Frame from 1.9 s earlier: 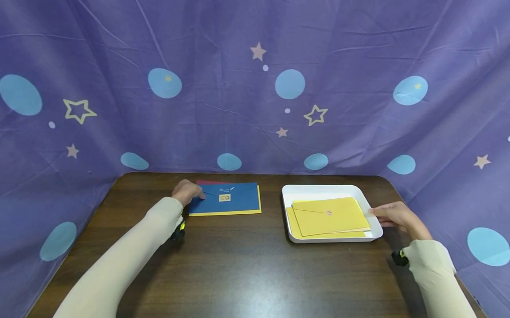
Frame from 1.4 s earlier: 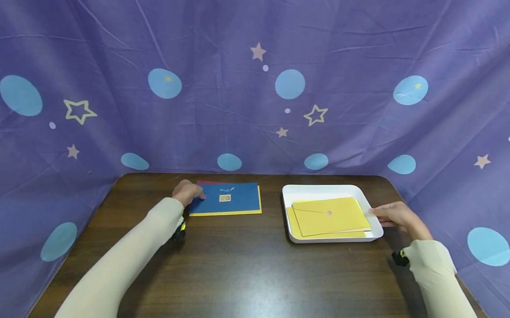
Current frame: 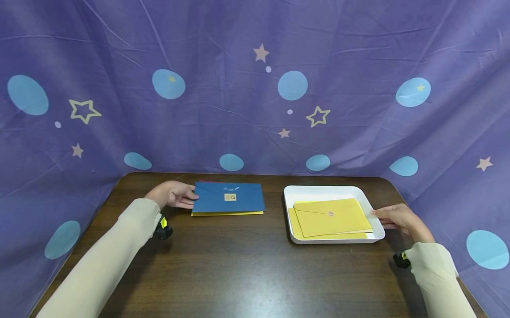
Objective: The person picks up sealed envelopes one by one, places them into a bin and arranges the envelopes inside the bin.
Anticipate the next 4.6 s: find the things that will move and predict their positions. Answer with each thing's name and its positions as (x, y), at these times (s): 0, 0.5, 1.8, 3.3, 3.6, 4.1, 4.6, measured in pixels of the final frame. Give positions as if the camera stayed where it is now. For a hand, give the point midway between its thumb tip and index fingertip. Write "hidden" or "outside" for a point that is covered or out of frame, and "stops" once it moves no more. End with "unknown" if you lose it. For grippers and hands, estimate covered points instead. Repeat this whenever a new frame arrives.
blue envelope: (229, 198) (231, 197) (240, 189) (284, 195) (286, 197) (288, 202) (295, 206)
left hand: (191, 192) (190, 192) (197, 185) (245, 186) (247, 187) (251, 190) (258, 193)

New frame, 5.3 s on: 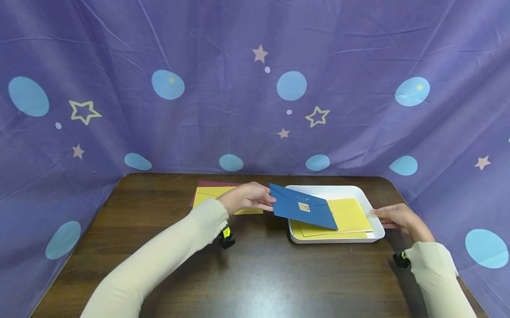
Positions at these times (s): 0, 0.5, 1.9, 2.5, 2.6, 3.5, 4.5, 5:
blue envelope: (303, 207) (310, 207) (328, 204) (333, 204) (334, 204) (334, 206) (332, 210) (331, 210)
left hand: (267, 197) (275, 197) (296, 199) (304, 202) (305, 202) (297, 202) (293, 206) (292, 206)

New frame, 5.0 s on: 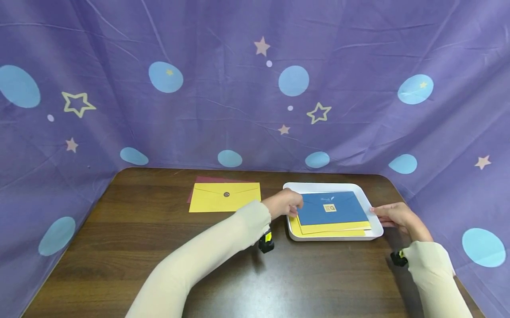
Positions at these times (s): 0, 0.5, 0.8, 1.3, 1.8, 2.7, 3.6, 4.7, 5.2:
left hand: (292, 203) (291, 201) (291, 199) (279, 194) (257, 191) (211, 186) (190, 191) (188, 194) (187, 194)

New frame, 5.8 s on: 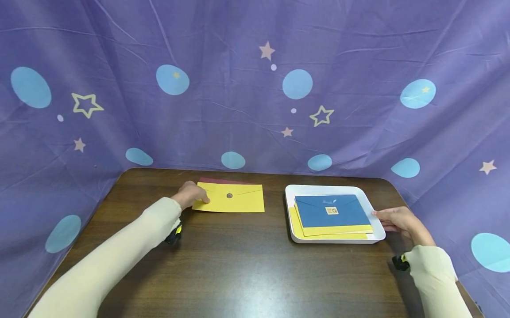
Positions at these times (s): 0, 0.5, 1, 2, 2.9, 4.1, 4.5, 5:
yellow envelope with dark round seal: (229, 197) (230, 196) (229, 197) (231, 199) (248, 195) (268, 199) (274, 201) (282, 201)
left hand: (195, 197) (194, 197) (193, 203) (191, 199) (208, 194) (228, 195) (235, 195) (247, 195)

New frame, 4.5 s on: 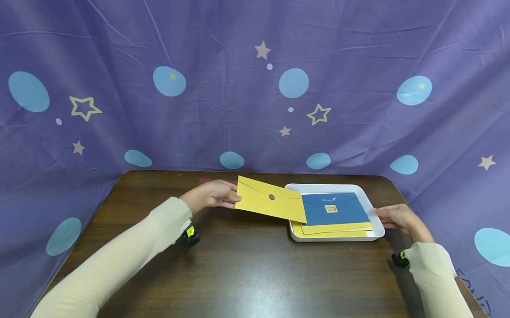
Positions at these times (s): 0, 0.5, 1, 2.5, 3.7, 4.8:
yellow envelope with dark round seal: (272, 200) (280, 200) (288, 199) (312, 200) (327, 202) (332, 205)
left hand: (234, 195) (245, 195) (257, 196) (283, 200) (295, 205) (300, 204)

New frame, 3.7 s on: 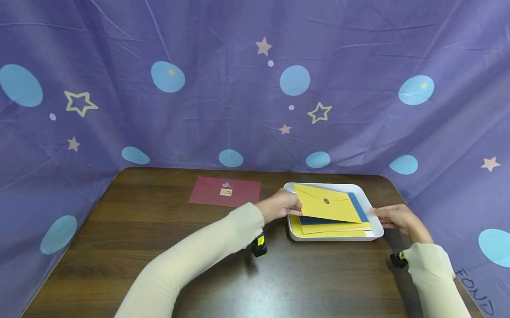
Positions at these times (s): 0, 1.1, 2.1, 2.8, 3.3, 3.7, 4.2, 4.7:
left hand: (294, 205) (299, 203) (300, 203) (298, 203) (298, 203) (297, 204) (295, 204) (283, 197)

